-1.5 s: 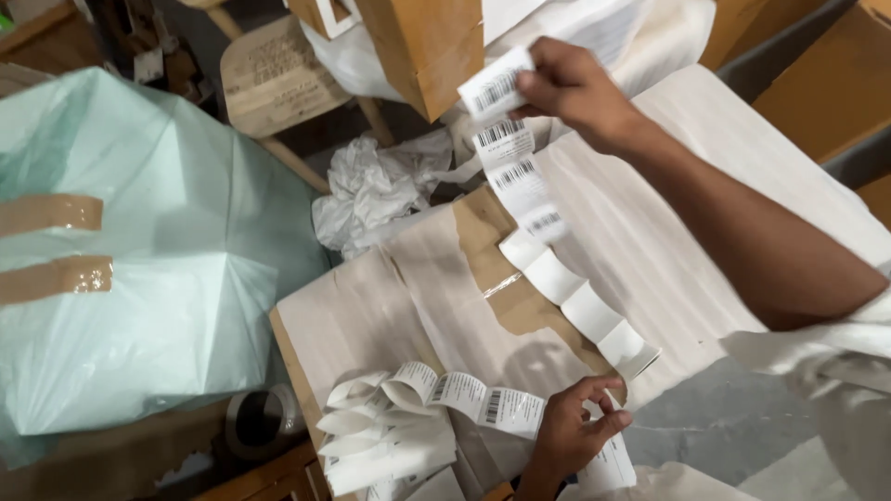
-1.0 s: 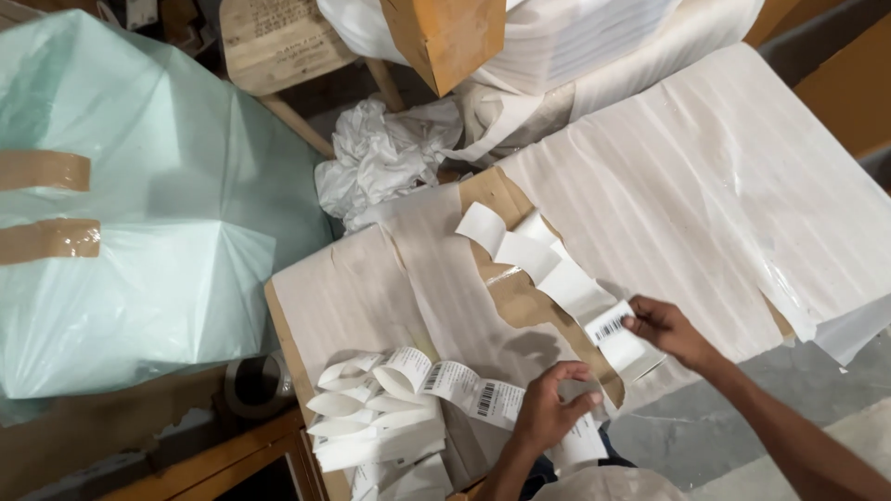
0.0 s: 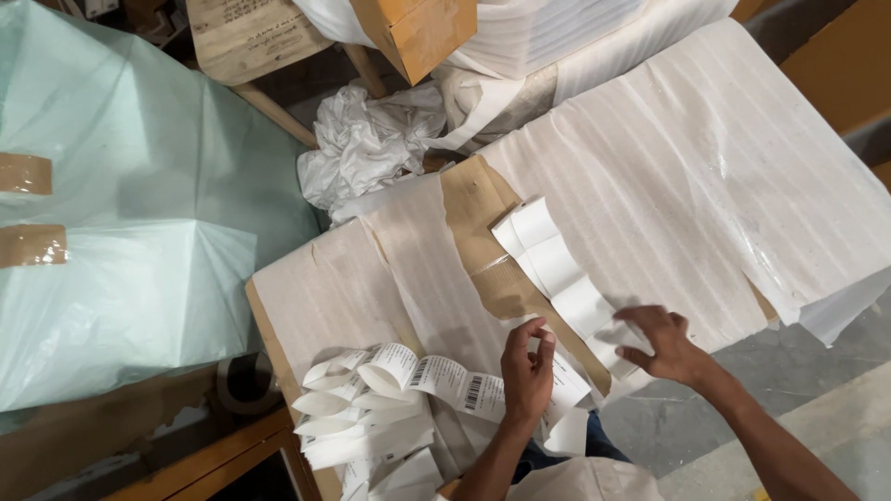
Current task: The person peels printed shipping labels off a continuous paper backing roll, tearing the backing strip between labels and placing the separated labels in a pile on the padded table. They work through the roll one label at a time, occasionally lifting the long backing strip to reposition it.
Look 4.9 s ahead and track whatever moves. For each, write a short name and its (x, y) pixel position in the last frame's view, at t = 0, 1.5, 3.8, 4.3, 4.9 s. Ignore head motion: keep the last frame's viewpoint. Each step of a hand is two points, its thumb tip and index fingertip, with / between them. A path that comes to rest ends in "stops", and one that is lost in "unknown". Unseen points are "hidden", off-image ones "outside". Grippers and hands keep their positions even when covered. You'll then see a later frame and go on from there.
long folded strip of barcode labels: (404, 385) (453, 441) (420, 444) stops
short strip of barcode labels: hidden (848, 294) (785, 302) (743, 355) (762, 355)
left hand: (550, 335)/(545, 320) (619, 437)/(616, 418) (641, 396)/(636, 388) (633, 415)/(636, 400) (647, 410)/(639, 401)
right hand: (619, 351)/(614, 316) outside outside (678, 384)/(657, 365) (664, 401)/(661, 395)

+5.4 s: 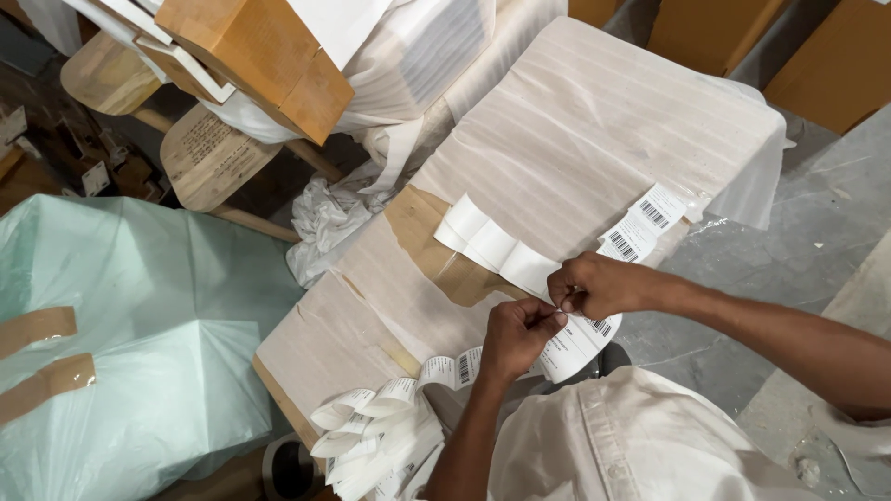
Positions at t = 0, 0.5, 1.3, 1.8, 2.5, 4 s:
long folded strip of barcode labels: (397, 411) (395, 408) (391, 403) (381, 402) (377, 385) (384, 386)
short strip of barcode labels: (626, 248) (633, 258) (642, 262) (562, 189) (447, 206) (508, 244)
left hand: (564, 317)/(559, 317) (568, 326)/(567, 332) (558, 328)/(555, 326) (530, 348)/(523, 327) (536, 300)/(511, 254) (529, 288)/(507, 256)
right hand: (583, 309)/(568, 307) (576, 321)/(573, 323) (581, 326)/(593, 318) (493, 159)/(497, 160) (466, 194)/(454, 186) (558, 244)/(559, 192)

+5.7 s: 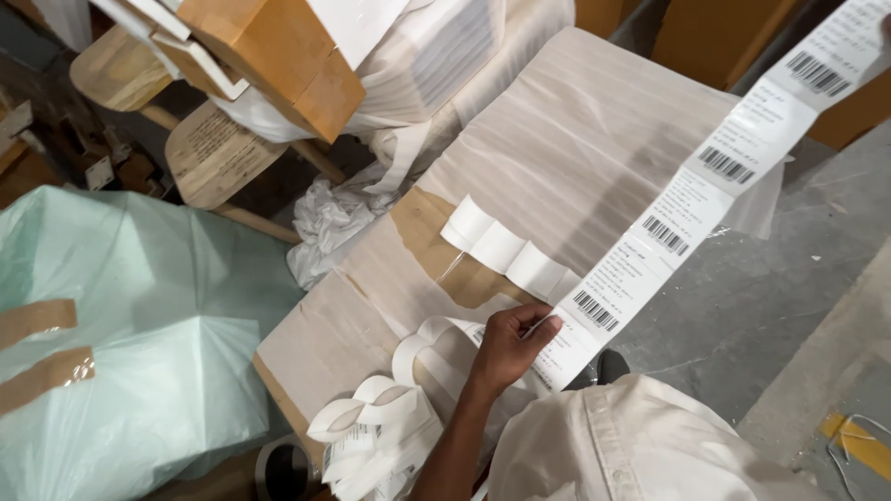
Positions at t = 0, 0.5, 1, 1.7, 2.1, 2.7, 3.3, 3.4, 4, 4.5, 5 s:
long folded strip of barcode labels: (397, 408) (413, 389) (406, 413) (370, 435) (368, 432) (386, 427) (382, 421) (382, 420) (360, 401) (384, 405) (386, 412)
short strip of barcode labels: (724, 170) (717, 185) (649, 346) (627, 348) (628, 353) (646, 354) (635, 301) (616, 263) (443, 145) (488, 264) (508, 262)
left hand: (559, 322)/(564, 319) (553, 327)/(555, 325) (597, 335)/(596, 331) (599, 328)/(595, 322) (601, 331)/(597, 325) (608, 329)/(603, 328) (510, 340)/(511, 341) (523, 345)/(526, 342) (532, 355)/(525, 324) (535, 324)/(508, 299) (522, 291)/(503, 274)
right hand: (864, 37)/(855, 45) (873, 42)/outside (604, 336)/(585, 315) (604, 320)/(605, 322) (616, 320)/(610, 327) (618, 320)/(619, 324) (623, 272)/(626, 270) (586, 221)/(588, 225) (397, 82)/(400, 88) (546, 265)/(543, 266) (593, 301)/(586, 295)

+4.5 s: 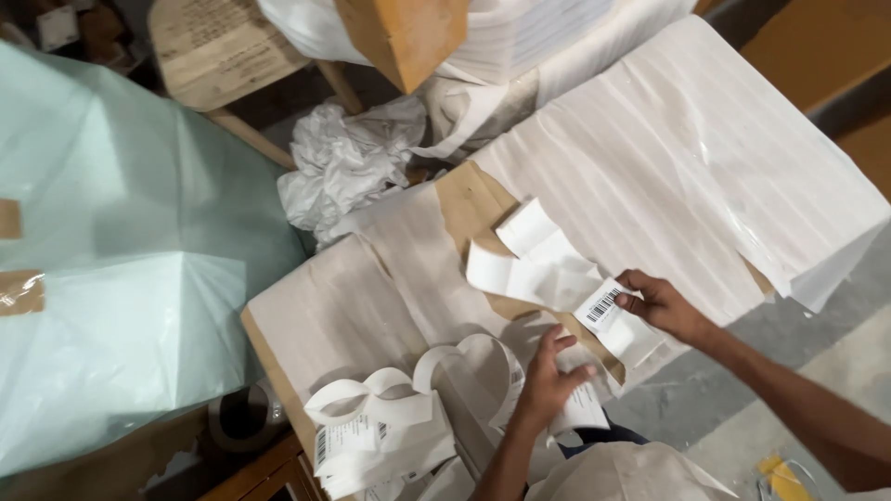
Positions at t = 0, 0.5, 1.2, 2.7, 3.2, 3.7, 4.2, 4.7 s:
long folded strip of barcode labels: (397, 417) (397, 425) (394, 440) (542, 464) (478, 453) (507, 492) (465, 474) (460, 471)
short strip of barcode labels: hidden hidden hidden outside outside outside (762, 452) (758, 458)
left hand: (593, 369)/(560, 325) (578, 320)/(556, 291) (546, 375)/(530, 355) (702, 429)/(694, 403) (672, 408)/(675, 390) (709, 426)/(696, 420) (715, 427)/(697, 419) (723, 433)/(708, 428)
right hand: (614, 298)/(608, 297) (647, 344)/(638, 333) (551, 327)/(562, 277) outside unknown

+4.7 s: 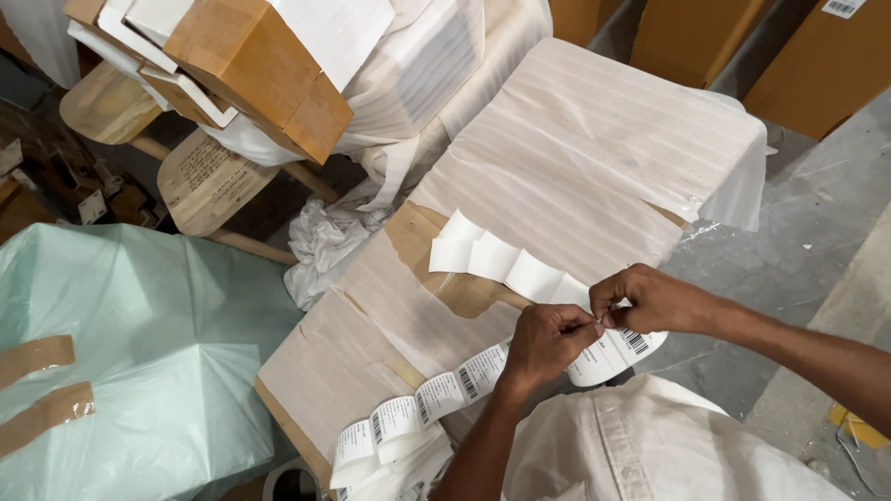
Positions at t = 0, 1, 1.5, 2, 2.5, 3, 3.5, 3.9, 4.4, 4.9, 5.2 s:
long folded strip of barcode labels: (404, 420) (399, 421) (392, 417) (376, 407) (383, 403) (403, 412) (397, 409) (405, 425) (385, 381) (414, 376) (467, 381)
short strip of barcode labels: (511, 267) (511, 267) (511, 267) (511, 267) (511, 267) (511, 267) (511, 267) (480, 277) hidden hidden hidden
short strip of barcode labels: (638, 341) (632, 352) (623, 273) (433, 184) (500, 237) (527, 272) (507, 259) (514, 274) (505, 258) (518, 260) (518, 260)
short strip of barcode labels: hidden hidden hidden hidden hidden hidden hidden hidden hidden (546, 193) (611, 166)
left hand: (599, 328)/(595, 330) (601, 335)/(591, 324) (529, 347)/(524, 337) (549, 360)/(534, 330) (528, 322)/(503, 295) (534, 302)/(514, 280) (523, 316)/(501, 297) (500, 291)/(463, 283) (471, 280)/(427, 271) (554, 304)/(552, 288) (573, 324)/(573, 308)
right hand: (624, 322)/(608, 325) (615, 330)/(604, 320) (591, 224)/(596, 226) (384, 132)/(394, 135) (546, 252)/(544, 254) (590, 320)/(593, 319) (516, 260)/(538, 236) (515, 278)/(524, 249) (508, 256)/(512, 242) (560, 126)/(573, 41) outside

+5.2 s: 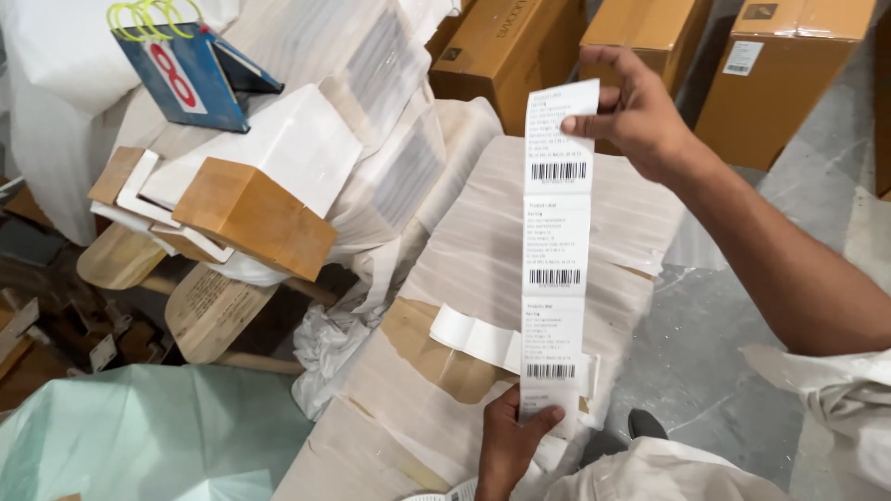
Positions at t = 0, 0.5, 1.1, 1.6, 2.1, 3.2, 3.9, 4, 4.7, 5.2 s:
long folded strip of barcode labels: (466, 491) outside outside outside outside outside outside outside outside outside
short strip of barcode labels: (557, 264) (600, 210) (614, 240) (626, 261) (646, 321) (623, 450) (628, 453) (627, 452) (636, 425) (593, 338)
left hand: (560, 410)/(558, 393) (562, 416)/(560, 404) (552, 415)/(558, 422) (546, 434)/(551, 442) (564, 446)/(566, 449) (591, 434)/(587, 437) (595, 436)/(591, 440) (594, 434)/(591, 440) (587, 432)/(571, 425) (514, 453)/(519, 458)

